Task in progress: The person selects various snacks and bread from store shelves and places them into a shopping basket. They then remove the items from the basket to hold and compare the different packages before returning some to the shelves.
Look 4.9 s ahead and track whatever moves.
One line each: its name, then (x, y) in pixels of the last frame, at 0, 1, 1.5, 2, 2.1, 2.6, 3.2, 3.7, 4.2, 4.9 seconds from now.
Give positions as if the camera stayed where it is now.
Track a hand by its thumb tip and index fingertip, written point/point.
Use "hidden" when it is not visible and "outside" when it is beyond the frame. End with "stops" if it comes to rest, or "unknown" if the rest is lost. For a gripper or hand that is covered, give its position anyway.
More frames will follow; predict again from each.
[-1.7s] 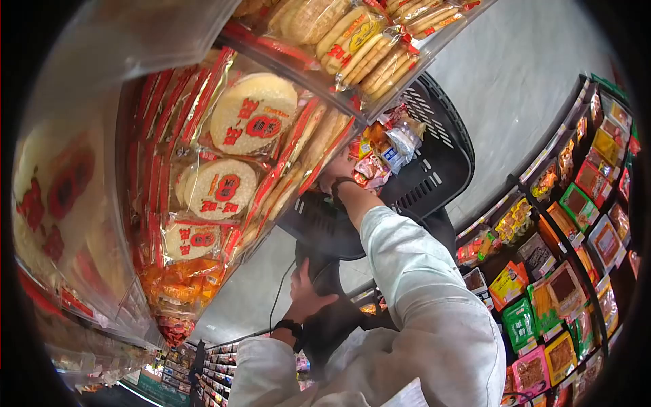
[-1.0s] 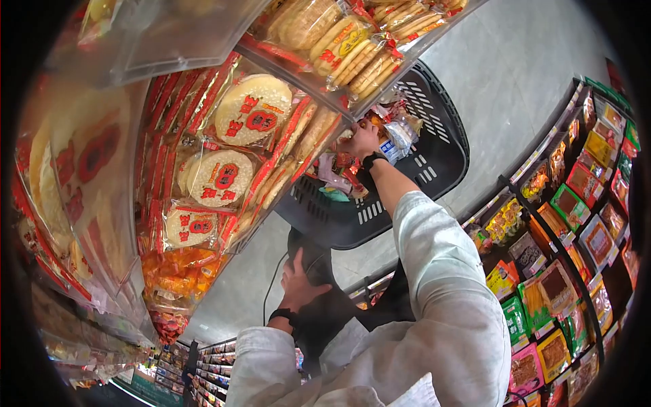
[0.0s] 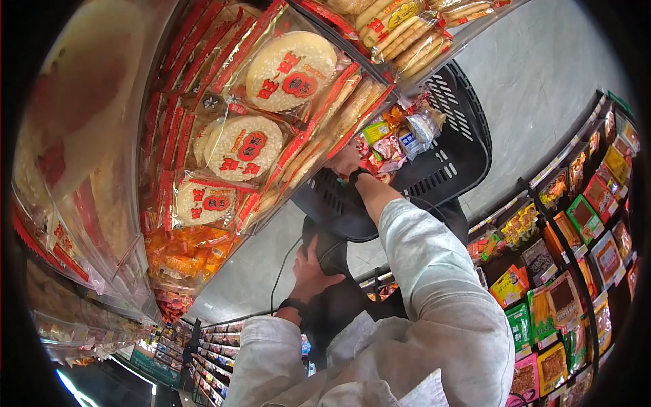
round rice cracker packet: hidden (370, 159) (361, 163) (355, 159) (353, 160) (366, 160) outside outside outside outside
yellow lotus root snack packet: hidden (369, 136) hidden hidden hidden (367, 138) outside outside outside outside
left hand: (341, 280)/(314, 235) (342, 278)/(316, 236) (342, 280)/(316, 238) (343, 281)/(317, 240) (344, 281)/(318, 240) (339, 281)/(311, 240) outside/(282, 361) outside outside outside
right hand: (325, 164)/(332, 140) (369, 170)/(369, 152) (352, 173)/(364, 147) (343, 168)/(359, 147) (342, 168)/(359, 150) (353, 162)/(357, 164) outside outside outside outside

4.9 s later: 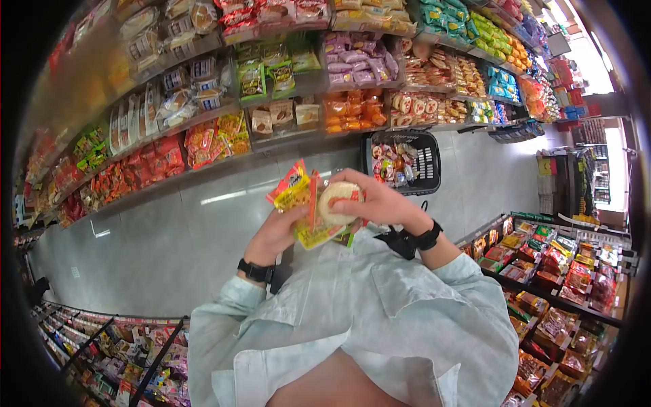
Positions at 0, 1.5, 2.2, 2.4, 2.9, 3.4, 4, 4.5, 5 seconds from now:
round rice cracker packet: (339, 202) (437, 67) (429, 50) (421, 50) stops
yellow lotus root snack packet: (302, 207) (397, 102) (399, 95) (400, 97) (399, 100) (356, 118) (319, 172) (320, 220) (298, 284)
green and black snack packet: hidden (398, 136) (401, 127) (402, 128) (402, 131) (371, 127) (348, 171) (367, 183) (360, 209)
green and black snack packet: (344, 237) (427, 126) (430, 115) (431, 117) (430, 115) (396, 122) (359, 182) (353, 223) (327, 280)
red date snack packet: (288, 182) (384, 79) (382, 72) (383, 74) (379, 78) (332, 95) (298, 149) (301, 192) (277, 262)
red date snack packet: hidden (399, 91) (399, 82) (399, 84) (395, 86) (353, 93) (324, 144) (327, 193) (301, 259)
left hand: (307, 207)/(317, 185) (399, 91)/(388, 94) (402, 87)/(388, 86) (403, 89)/(391, 89) (402, 93)/(387, 90) (353, 110)/(349, 106) (319, 166)/(323, 153) (319, 214)/(326, 195) (295, 281)/(296, 260)
right hand: (335, 206)/(329, 189) (442, 71)/(441, 69) (435, 57)/(434, 51) (432, 63)/(428, 58) (421, 65)/(418, 61) (427, 61)/(424, 57) (355, 161)/(348, 145) (389, 200)/(397, 188) (372, 226)/(371, 208)

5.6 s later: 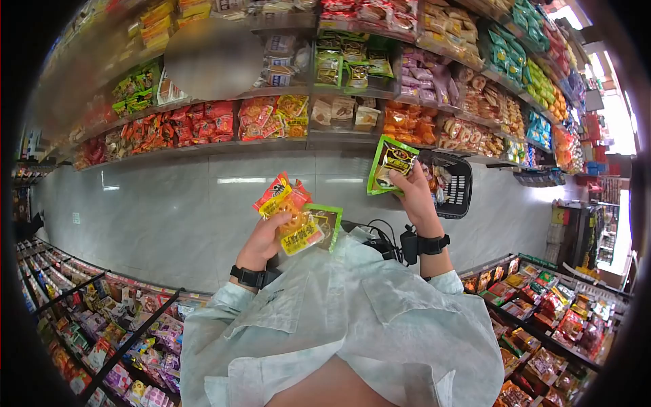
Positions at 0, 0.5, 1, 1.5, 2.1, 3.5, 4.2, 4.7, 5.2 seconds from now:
yellow lotus root snack packet: (291, 220) (269, 176) (301, 123) (318, 101) (289, 120) (321, 162) (299, 167) (248, 199) (273, 122)
green and black snack packet: (393, 166) (386, 129) (384, 68) (375, 75) (375, 75) hidden hidden hidden hidden
green and black snack packet: (322, 226) (302, 194) (319, 147) (334, 126) (329, 139) (382, 79) stops
red date snack packet: (275, 192) (255, 146) (284, 97) (297, 75) (269, 97) (303, 141) (282, 145) (215, 209) (192, 208)
red date snack packet: (299, 195) (278, 150) (306, 100) (319, 78) (294, 97) hidden hidden hidden hidden
left hand: (288, 214)/(297, 197) (264, 164)/(275, 155) (299, 109)/(300, 103) (314, 87)/(314, 84) (284, 111)/(290, 103) (327, 149)/(317, 140) (304, 162)/(300, 141) (208, 209)/(226, 198) (185, 207)/(198, 198)
right hand: (391, 172)/(395, 157) (386, 127)/(388, 116) (392, 63)/(394, 56) (394, 62)/(391, 58) (328, 110)/(323, 92) (395, 80)/(392, 72) (320, 159)/(307, 133) (254, 196)/(240, 179) (273, 116)/(277, 118)

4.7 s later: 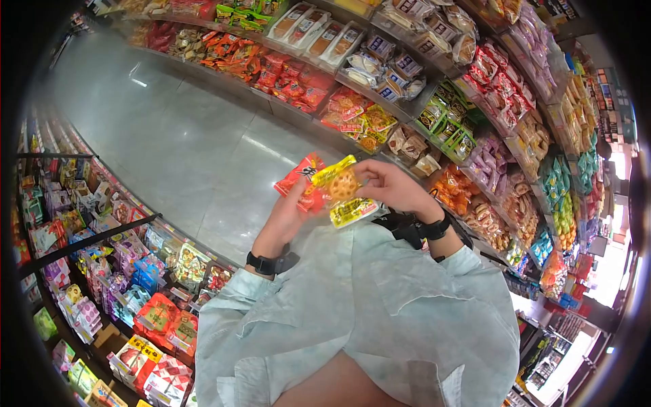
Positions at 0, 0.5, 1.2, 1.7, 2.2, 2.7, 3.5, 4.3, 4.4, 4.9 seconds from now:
yellow lotus root snack packet: (345, 190) (365, 126) (363, 129) hidden hidden hidden hidden hidden hidden hidden
red date snack packet: (303, 179) (271, 162) (272, 112) (259, 138) (297, 205) (393, 263) (381, 263) (309, 129) (305, 106) (279, 81)
red date snack packet: hidden hidden hidden hidden hidden (357, 242) (330, 255) (185, 183) (183, 176) (164, 124)
left hand: (300, 177)/(317, 175) (268, 157)/(280, 155) (270, 104)/(277, 109) (251, 134)/(271, 132) (291, 200)/(306, 201) (354, 240)/(362, 217) (333, 265)/(333, 244) (181, 181)/(185, 172) (177, 175)/(181, 166) (160, 122)/(160, 120)
right hand: (359, 193)/(350, 170) (369, 122)/(371, 125) (375, 121)/(373, 124) (350, 116)/(350, 110) (309, 209)/(321, 196) (404, 268)/(411, 259) (384, 269)/(387, 253) (313, 129)/(328, 122) (310, 108)/(322, 99) (281, 80)/(284, 77)

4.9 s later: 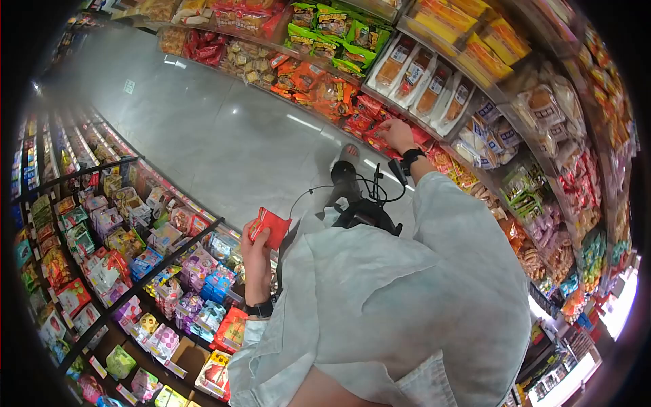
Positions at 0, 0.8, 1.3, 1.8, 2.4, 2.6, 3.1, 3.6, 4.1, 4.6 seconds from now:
red date snack packet: (270, 227) (287, 170) (281, 158) (251, 179) (312, 252) (336, 272) (370, 206) (395, 129) (405, 132) hidden
left hand: (265, 228)/(260, 218) (282, 167)/(277, 160) (272, 153)/(280, 143) (248, 175)/(268, 173) (311, 234)/(340, 243) (338, 268)/(359, 263) (375, 208)/(376, 203) (392, 147)/(392, 132) (400, 141)/(399, 120) (409, 161)/(412, 152)
right hand: (380, 135)/(382, 128) (374, 142)/(374, 132) (409, 193)/(407, 193) (384, 285)/(384, 282) (384, 300)/(384, 296) (383, 304)/(381, 305) (395, 309)/(396, 305) (385, 323)/(385, 320) (345, 329)/(347, 325) (365, 321)/(364, 319)

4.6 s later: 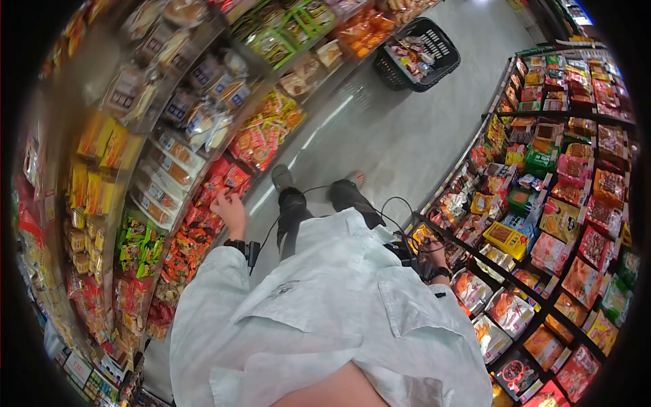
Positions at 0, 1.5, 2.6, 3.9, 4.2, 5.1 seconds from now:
clear bread packets with blue labels: hidden (423, 64) (423, 64) (419, 63) (419, 63) (440, 40)
bunch of red and pink snack packets: hidden hidden (434, 46) (421, 56) (420, 56) (433, 29)
left hand: (231, 194)/(225, 189) (403, 77)/(403, 81) (408, 51)/(408, 55) (416, 68)/(404, 58) (416, 69)/(404, 58) (434, 37)/(422, 39)
right hand: (424, 239)/(422, 237) (494, 185)/(490, 186) (489, 41)/(485, 42) (420, 65)/(427, 56) (420, 65)/(427, 56) (445, 37)/(441, 35)

